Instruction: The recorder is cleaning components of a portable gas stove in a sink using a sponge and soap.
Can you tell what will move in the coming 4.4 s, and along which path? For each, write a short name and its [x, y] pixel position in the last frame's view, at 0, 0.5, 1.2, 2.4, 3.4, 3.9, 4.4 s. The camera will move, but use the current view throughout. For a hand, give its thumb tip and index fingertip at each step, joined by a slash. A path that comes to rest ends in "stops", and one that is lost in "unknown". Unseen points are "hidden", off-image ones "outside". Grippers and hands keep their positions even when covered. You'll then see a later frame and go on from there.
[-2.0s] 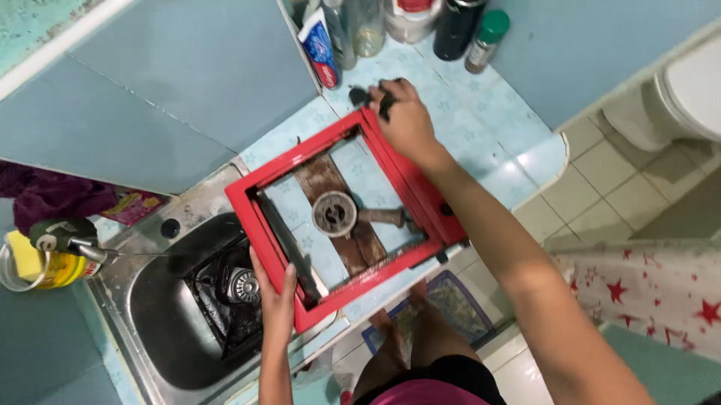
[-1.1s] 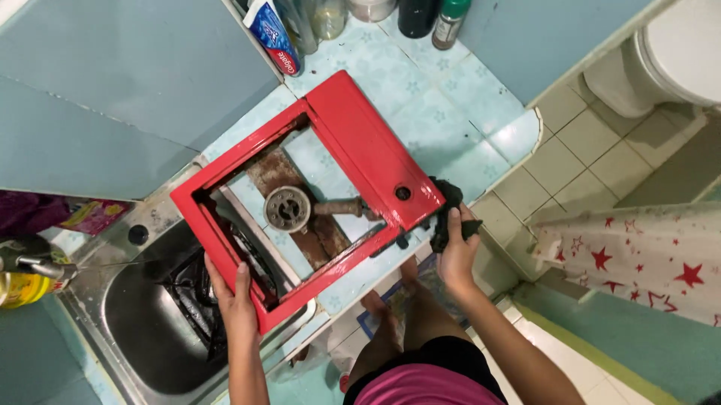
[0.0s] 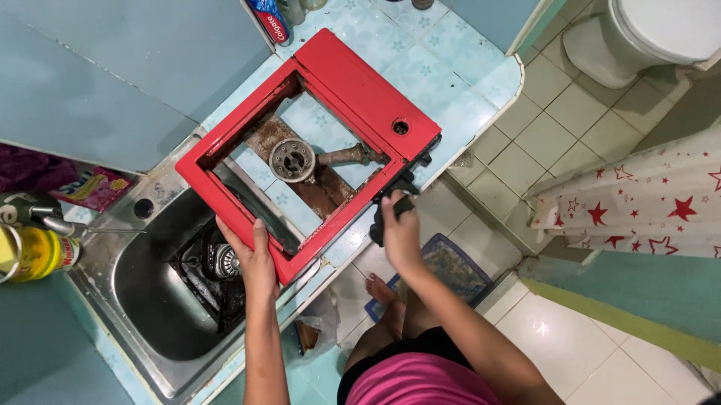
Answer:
red portable gas stove: [309, 156] [314, 152] [312, 141] [314, 153] [345, 160] [351, 145] [332, 144]
dark green cleaning rag: [391, 211] [364, 225] [392, 203] [447, 164] [320, 39] [193, 133] [174, 226]
left hand: [257, 224]/[218, 215] [261, 225]/[222, 217] [256, 208]/[218, 199] [264, 217]/[226, 207] [276, 220]/[239, 213] [278, 206]/[239, 207] [152, 249]/[159, 237]
right hand: [389, 200]/[390, 204] [354, 225]/[356, 232] [392, 195]/[393, 191] [446, 150]/[456, 128] [293, 62]/[310, 59] [161, 134]/[175, 150] [143, 224]/[151, 225]

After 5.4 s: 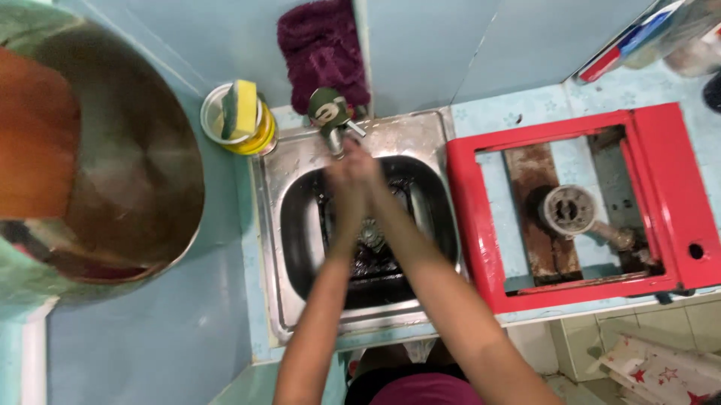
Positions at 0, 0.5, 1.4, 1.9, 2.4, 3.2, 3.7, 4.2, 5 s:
dark green cleaning rag: hidden hidden [369, 172] [386, 137] [354, 166] [362, 160] [395, 149] [429, 137] [429, 137]
left hand: [346, 152]/[336, 134] [355, 150]/[356, 151] [343, 152]/[355, 150] [361, 152]/[368, 145] [342, 162]/[345, 150] [354, 165]/[342, 153] [347, 157]/[363, 153] [345, 169]/[355, 160] [383, 242]/[385, 226]
right hand: [361, 141]/[342, 136] [364, 147]/[350, 150] [347, 152]/[350, 147] [399, 135]/[423, 116] [363, 170]/[354, 155] [359, 160]/[353, 158] [358, 157]/[355, 167] [358, 166]/[358, 173] [393, 243]/[391, 229]

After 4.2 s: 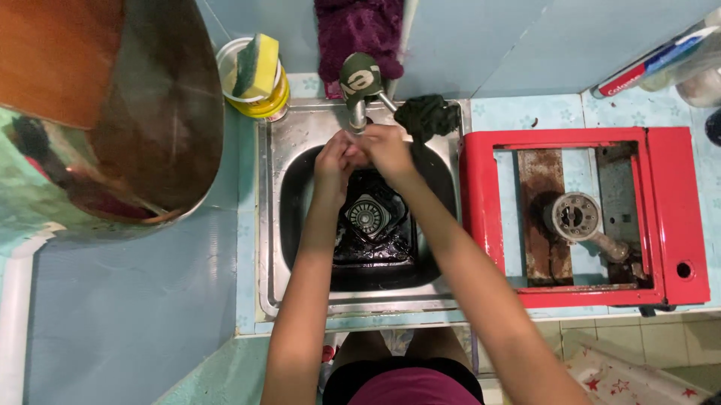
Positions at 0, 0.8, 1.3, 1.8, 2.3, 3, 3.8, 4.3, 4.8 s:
red portable gas stove: [584, 217] [584, 217] [584, 217] [584, 217] [584, 217] [620, 228] [624, 219] stops
black square stove drip pan: [368, 217] [368, 217] [368, 217] [368, 217] [368, 217] [368, 217] [363, 216] [363, 213] [359, 205]
left hand: [338, 137]/[348, 129] [369, 213]/[372, 198] [373, 257]/[381, 228] [397, 249]/[390, 220] [486, 242]/[469, 209] [527, 249]/[511, 218] [332, 223]/[326, 225] [319, 196]/[314, 199] [314, 193]/[307, 194]
right hand: [352, 134]/[351, 141] [380, 210]/[379, 197] [380, 270]/[369, 254] [430, 269]/[413, 223] outside outside [397, 164]/[400, 134] [385, 179]/[411, 166] [398, 175]/[398, 180]

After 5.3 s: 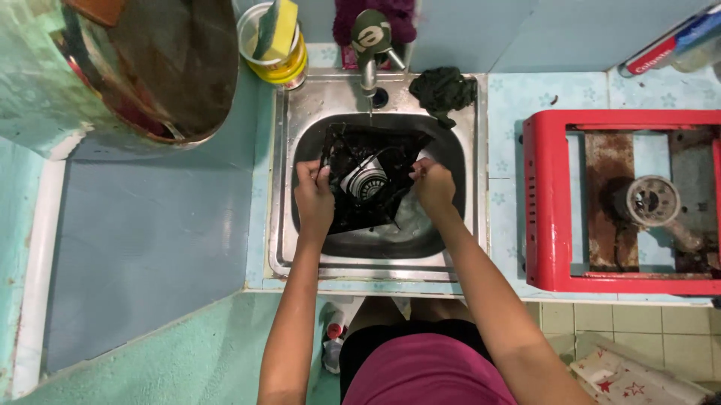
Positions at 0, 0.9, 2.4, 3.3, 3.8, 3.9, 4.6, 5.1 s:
black square stove drip pan: [368, 179] [414, 170] [426, 157] [429, 142] [377, 165] [365, 165] [342, 153] [348, 170]
left hand: [326, 167]/[318, 165] [349, 121]/[360, 129] [356, 110]/[366, 115] [369, 118]/[369, 118] [316, 162]/[329, 157] [309, 167]/[323, 159] [299, 197]/[301, 181] [234, 241]/[301, 212]
right hand: [414, 173]/[416, 167] [464, 158]/[472, 150] [478, 148]/[486, 139] [477, 150]/[483, 142] [424, 144]/[426, 131] [409, 142]/[408, 130] [429, 126]/[407, 130] [415, 92]/[392, 114]

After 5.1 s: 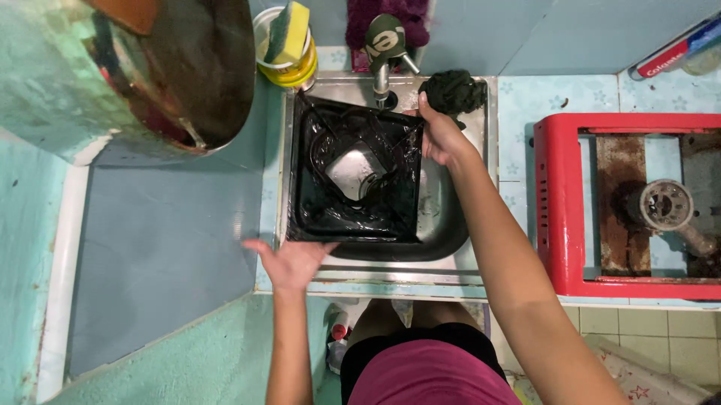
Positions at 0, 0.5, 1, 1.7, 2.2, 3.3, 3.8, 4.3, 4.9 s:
black square stove drip pan: [356, 171] [341, 188] [341, 191] [338, 182] [337, 176] [353, 179] [338, 172] [321, 170] [367, 170]
left hand: [245, 243]/[311, 213] [299, 230]/[313, 225] [305, 238]/[321, 227] [306, 233]/[320, 220] [319, 235]/[324, 238] [319, 225]/[324, 227] [313, 221]/[320, 216] [307, 229]/[313, 222] [328, 204]/[329, 195]
right hand: [423, 93]/[399, 115] [382, 135]/[387, 104] [379, 130]/[386, 115] [376, 128]/[387, 129] [385, 155]/[378, 131] [405, 161]/[409, 160] [417, 194]/[418, 191] [433, 191]/[433, 178] [420, 148]/[414, 148]

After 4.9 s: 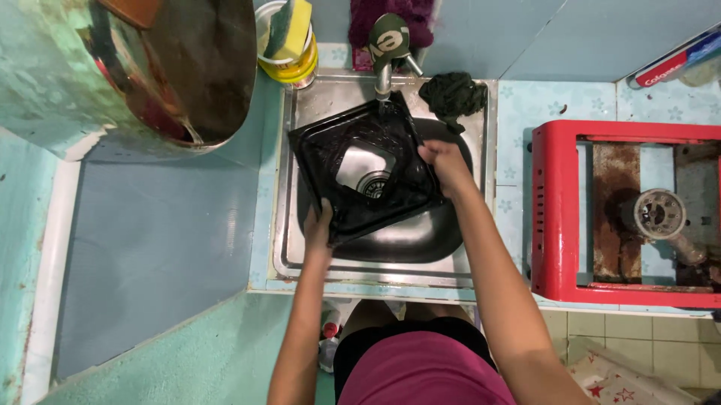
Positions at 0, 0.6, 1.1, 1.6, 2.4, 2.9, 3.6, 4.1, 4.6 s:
black square stove drip pan: [366, 169] [384, 159] [388, 149] [395, 173] [388, 173] [385, 192] stops
left hand: [326, 201]/[327, 192] [345, 173]/[339, 175] [350, 167]/[331, 154] [372, 196]/[365, 187] [351, 185]/[333, 167] [357, 199]/[336, 188] [383, 122]/[386, 115] [336, 115]/[336, 120] [285, 74]/[293, 75]
right hand: [420, 149]/[414, 148] [420, 157]/[422, 154] [428, 146]/[432, 139] [422, 182]/[432, 145] [423, 186]/[439, 158] [416, 200]/[427, 200] [406, 110]/[412, 113] [401, 95]/[405, 95] [382, 144]/[383, 138]

